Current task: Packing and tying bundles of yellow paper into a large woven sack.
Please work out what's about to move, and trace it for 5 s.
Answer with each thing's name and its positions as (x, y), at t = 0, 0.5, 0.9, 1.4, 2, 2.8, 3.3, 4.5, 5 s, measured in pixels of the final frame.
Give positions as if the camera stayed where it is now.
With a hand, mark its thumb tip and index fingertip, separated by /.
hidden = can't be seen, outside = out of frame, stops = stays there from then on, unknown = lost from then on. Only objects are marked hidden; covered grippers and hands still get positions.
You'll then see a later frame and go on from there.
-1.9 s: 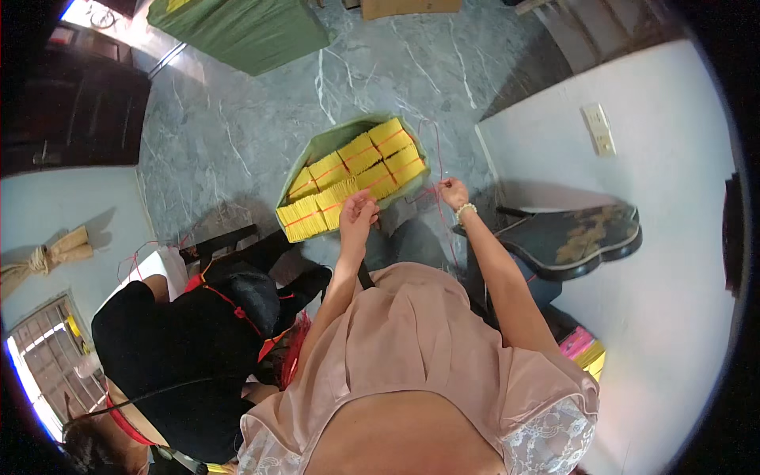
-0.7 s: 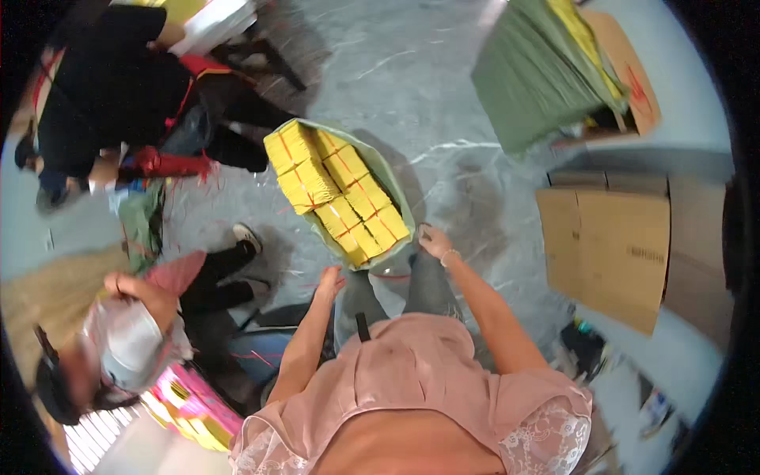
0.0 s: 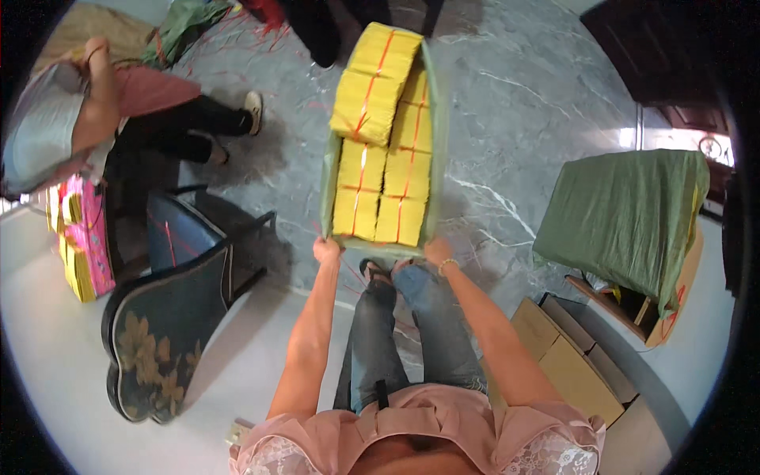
green woven sack of yellow paper bundles: (384, 154) (389, 173) (383, 219) (390, 237) (390, 239) (354, 270) (346, 277) (339, 281) (338, 277)
left hand: (331, 235)/(332, 235) (334, 265)/(333, 262) (341, 316)/(341, 314) (377, 322)/(361, 322) (330, 290)/(318, 282) (330, 322)/(328, 317) (293, 310)/(299, 307) (277, 306)/(275, 302) (277, 302)/(282, 294)
right hand: (427, 242)/(431, 240) (426, 269)/(432, 263) (422, 311)/(428, 308) (422, 284)/(444, 238) (400, 185)/(393, 165) (304, 256)/(296, 234) (316, 239)/(307, 227) (291, 249)/(292, 243) (304, 261)/(298, 228)

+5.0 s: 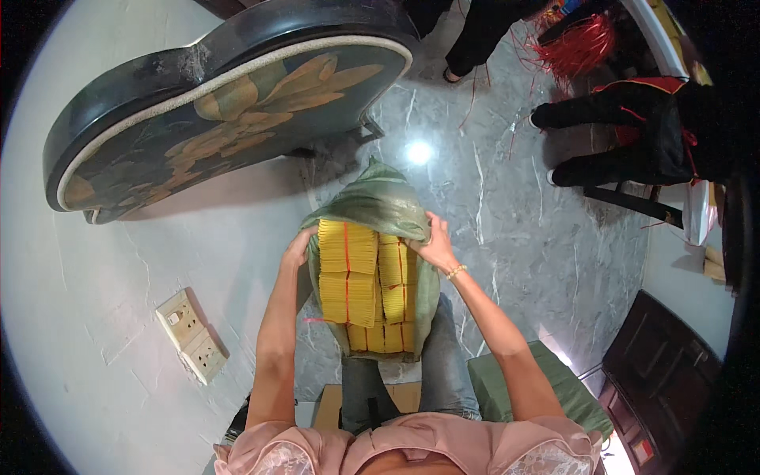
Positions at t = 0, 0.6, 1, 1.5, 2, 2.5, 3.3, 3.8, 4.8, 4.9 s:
green woven sack of yellow paper bundles: (368, 264) (364, 267) (369, 274) (363, 274) (374, 266) (382, 278) (400, 276) (386, 289) (388, 289) (398, 281)
left hand: (318, 228)/(321, 226) (320, 229)/(320, 225) (314, 240)/(307, 238) (322, 301)/(320, 299) (336, 324)/(331, 324) (341, 333)/(341, 334) (361, 348)/(360, 347) (370, 357)/(367, 355) (345, 378)/(314, 380) (364, 371)/(329, 365)
right hand: (411, 241)/(430, 216) (420, 251)/(427, 238) (433, 269)/(432, 257) (404, 324)/(432, 296) (424, 326)/(433, 322) (431, 340)/(435, 340) (432, 354)/(436, 353) (430, 359)/(437, 343) (426, 340)/(446, 326) (421, 349)/(434, 339)

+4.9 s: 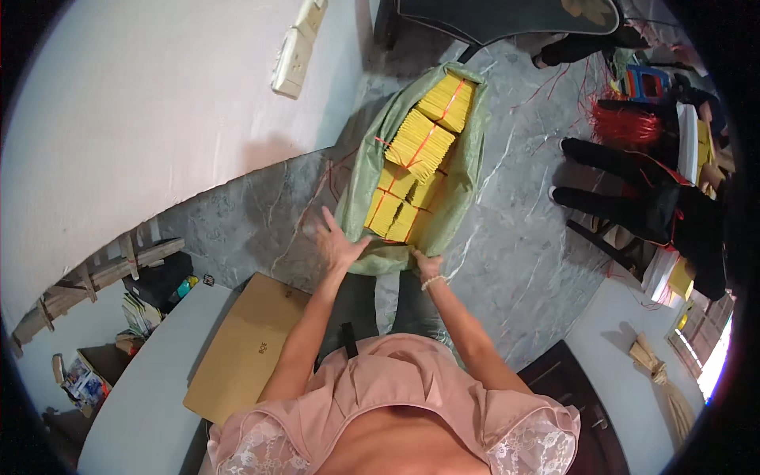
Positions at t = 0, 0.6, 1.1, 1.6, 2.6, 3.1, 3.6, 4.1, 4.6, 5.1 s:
green woven sack of yellow paper bundles: (414, 170) (407, 170) (400, 164) (409, 153) (414, 173) (429, 197) (399, 162) stops
long red plastic string: (331, 176) (331, 176) (331, 176) (331, 176) (331, 176) (331, 176) (329, 202) (362, 210) (395, 257) (395, 257)
left hand: (354, 237)/(319, 216) (328, 239)/(328, 237) (340, 238)/(342, 238) (375, 233)/(373, 239) (359, 232)/(352, 217) (371, 247)/(379, 237) (355, 233)/(361, 228) (365, 237)/(371, 230) (375, 234)/(381, 227) (376, 232)/(380, 220)
right hand: (407, 245)/(419, 243) (424, 263)/(426, 264) (394, 256)/(399, 261) (382, 259)/(382, 256) (385, 238)/(386, 240) (399, 247)/(396, 245) (390, 213)/(390, 209) (396, 200)/(396, 198) (402, 194)/(397, 197) (400, 204)/(402, 204)

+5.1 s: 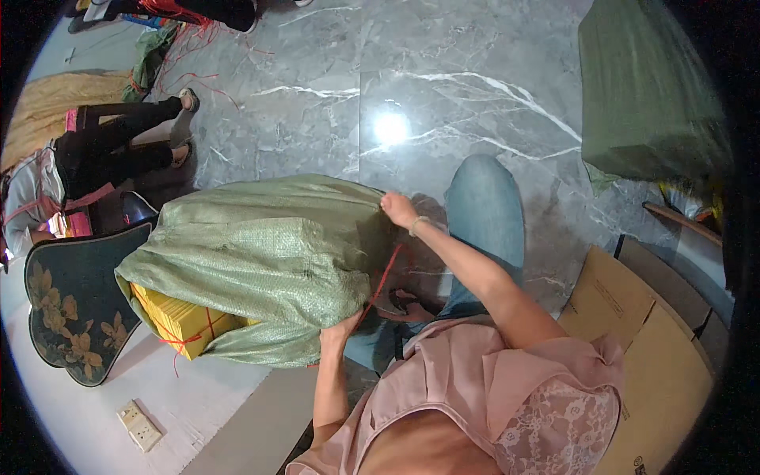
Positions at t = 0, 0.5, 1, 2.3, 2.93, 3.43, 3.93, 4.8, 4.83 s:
long red plastic string: (388, 268) (388, 268) (388, 268) (388, 268) (388, 268) (388, 268) (388, 268) (368, 281) (361, 283)
left hand: (360, 299)/(347, 288) (362, 276)/(353, 267) (354, 294)/(348, 282) (293, 392)/(277, 387) (361, 205)/(358, 203) (360, 198)/(360, 197) (365, 210)/(364, 209) (381, 209)/(377, 197) (375, 212)/(369, 199)
right hand: (382, 204)/(383, 198) (381, 208)/(384, 208) (374, 204)/(373, 199) (372, 201)/(372, 200) (376, 199)/(375, 200) (377, 206)/(378, 204) (373, 229)/(375, 227) (381, 198)/(387, 198) (375, 196)/(381, 197)

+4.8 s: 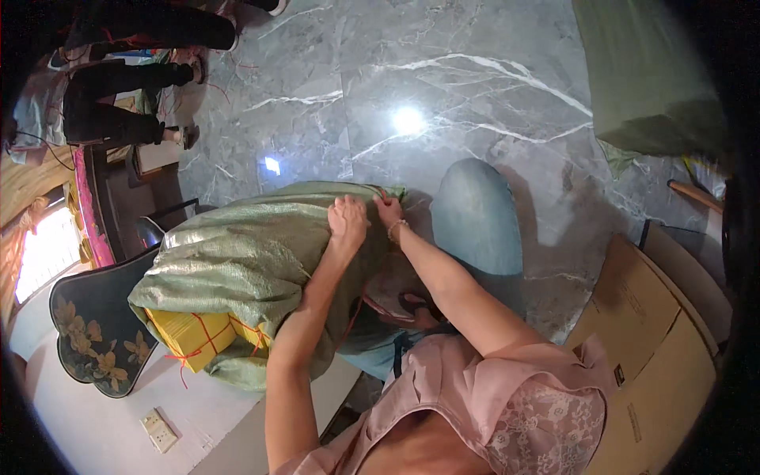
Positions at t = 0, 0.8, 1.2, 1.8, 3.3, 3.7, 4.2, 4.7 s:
left hand: (373, 217)/(366, 205) (362, 214)/(360, 215) (360, 211)/(358, 212) (368, 212)/(366, 206) (361, 222)/(359, 218) (364, 214)/(350, 203) (350, 215)/(344, 214) (357, 209)/(357, 206)
right hand: (381, 197)/(389, 197) (378, 195)/(383, 196) (374, 216)/(373, 212) (376, 208)/(378, 209) (362, 196)/(375, 205) (359, 194)/(368, 202) (357, 198)/(367, 200) (357, 196)/(370, 195)

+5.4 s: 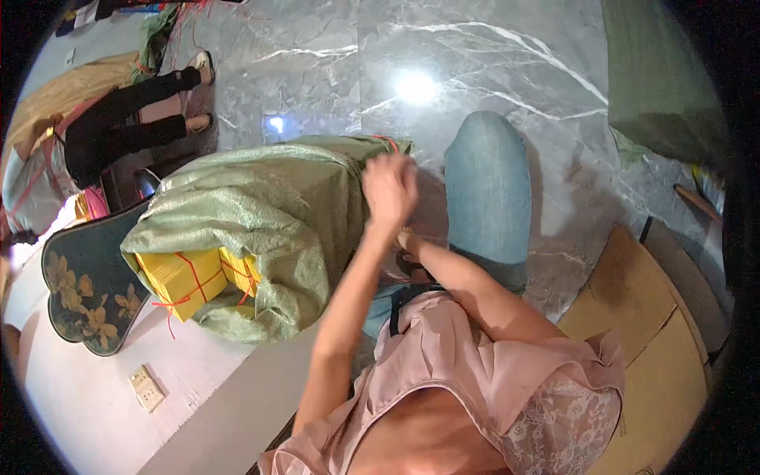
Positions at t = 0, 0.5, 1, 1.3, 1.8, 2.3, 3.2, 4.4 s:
green woven sack of yellow paper bundles: (255, 235) (248, 248) (249, 248) (242, 251) (250, 246) (250, 239) (246, 250) (256, 237)
long red plastic string: (389, 273) (389, 273) (389, 273) (389, 273) (389, 273) (389, 273) (362, 205) (367, 204)
left hand: (407, 173)/(405, 168) (342, 267)/(348, 255) (348, 261)/(355, 249) (346, 252)/(354, 240) (356, 247)/(363, 235) (356, 241)/(363, 229) (366, 227)/(372, 215) (368, 245)/(373, 235)
right hand: (372, 216)/(370, 213) (376, 234)/(374, 227) (376, 218)/(379, 215) (379, 220)/(380, 220) (373, 225)/(374, 224) (384, 209)/(387, 207) (419, 161)/(427, 159) (368, 232)/(364, 228)

